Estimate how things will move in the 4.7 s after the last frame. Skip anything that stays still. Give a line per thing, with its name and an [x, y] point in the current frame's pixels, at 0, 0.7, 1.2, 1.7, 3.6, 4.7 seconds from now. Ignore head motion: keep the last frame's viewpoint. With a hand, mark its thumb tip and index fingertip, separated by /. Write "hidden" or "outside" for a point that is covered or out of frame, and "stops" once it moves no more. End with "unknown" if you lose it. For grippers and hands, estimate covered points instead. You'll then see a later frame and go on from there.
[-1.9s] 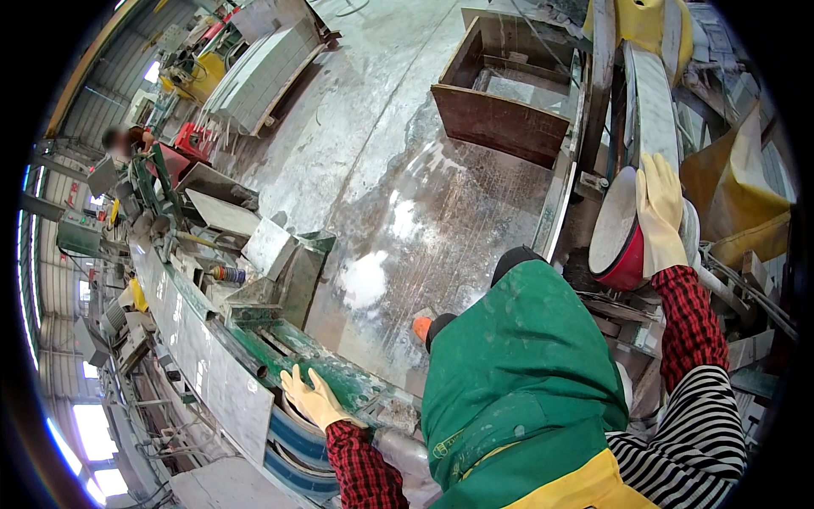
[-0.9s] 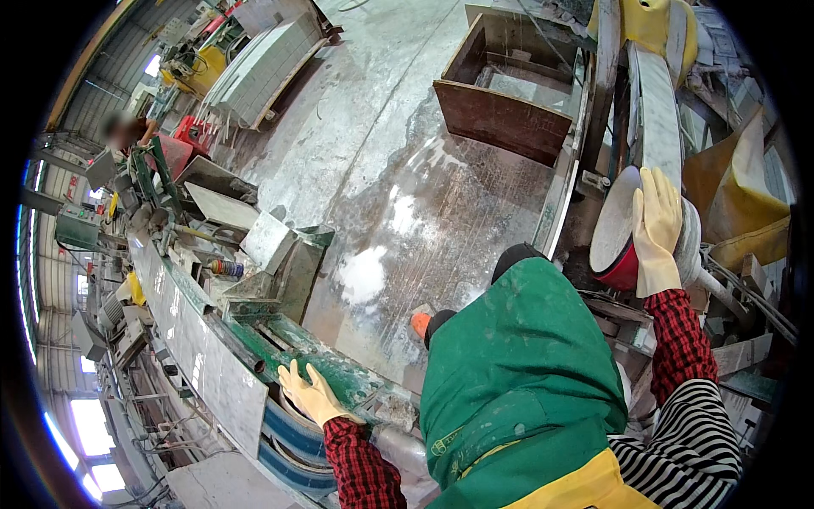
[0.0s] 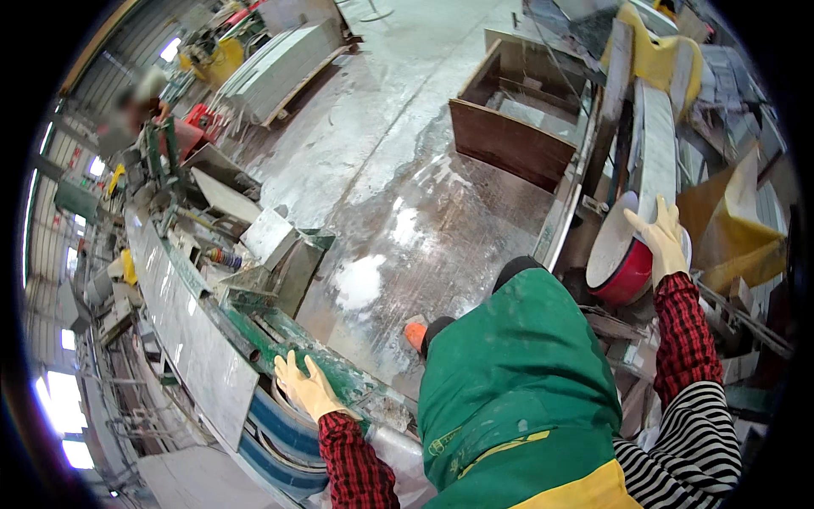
white-grey marble tile: [658, 188] [494, 189] [270, 429] [258, 419] [243, 406] hidden
white-grey marble tile: [658, 121] [658, 121] [658, 121] [658, 121] hidden [669, 170]
left hand: [307, 361]/[291, 354] [389, 320]/[389, 296] [278, 442]/[269, 427] [263, 427]/[263, 419] [301, 345]/[277, 335] [312, 363]/[290, 356]
right hand: [631, 218]/[660, 194] [559, 271]/[538, 203] [378, 364]/[339, 344] [613, 179]/[611, 161] unknown

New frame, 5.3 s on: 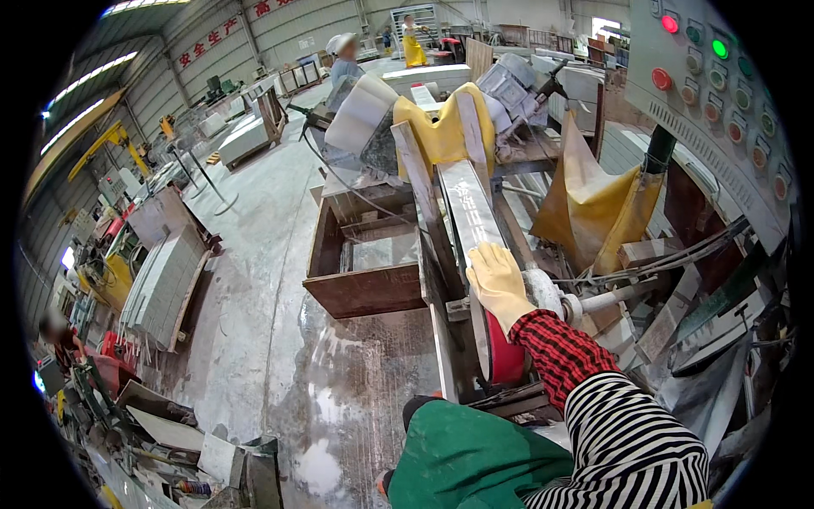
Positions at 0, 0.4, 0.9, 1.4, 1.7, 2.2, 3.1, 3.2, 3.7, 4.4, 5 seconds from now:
white-grey marble tile: [483, 242] [486, 250] [486, 261] [485, 269] [486, 275] [487, 283] [491, 294] [491, 286] [491, 282] [492, 293] [497, 308]
right hand: [472, 270]/[476, 258] [471, 277]/[476, 262] [473, 284]/[475, 270] [474, 291]/[474, 274] [474, 296]/[473, 278] [474, 306]/[474, 285] [473, 315]/[474, 294] [473, 305]/[473, 283] [469, 283]/[468, 263] [460, 262]/[462, 243] [457, 246]/[459, 222]

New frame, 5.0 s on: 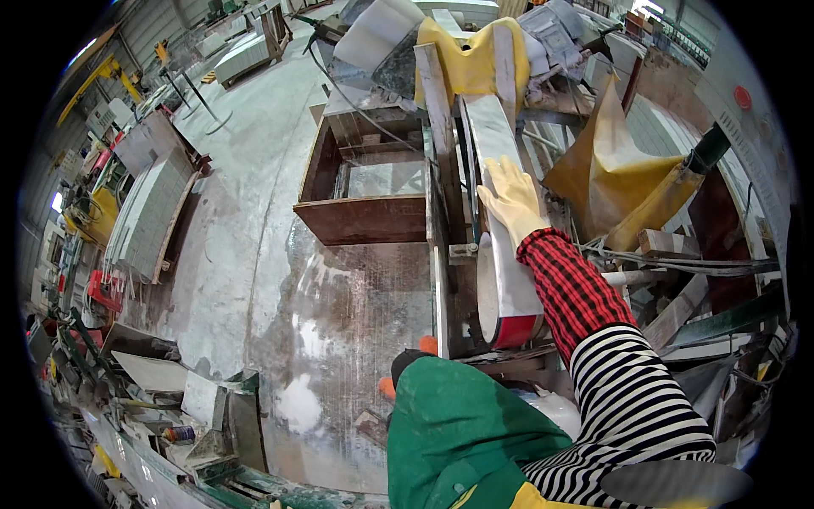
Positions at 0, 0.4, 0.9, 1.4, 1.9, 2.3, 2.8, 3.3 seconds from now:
white-grey marble tile: [516, 265] [522, 269] [531, 241] [438, 242] outside outside outside outside
left hand: [287, 506]/[275, 502] [294, 508]/[285, 505] [301, 508]/[290, 505] [298, 475]/[287, 463] outside outside outside outside
right hand: [483, 189]/[489, 163] [488, 198]/[503, 169] [516, 280]/[537, 234] [458, 293]/[449, 238] outside [315, 369]/[289, 345] [429, 256]/[422, 234] [462, 238]/[456, 221]

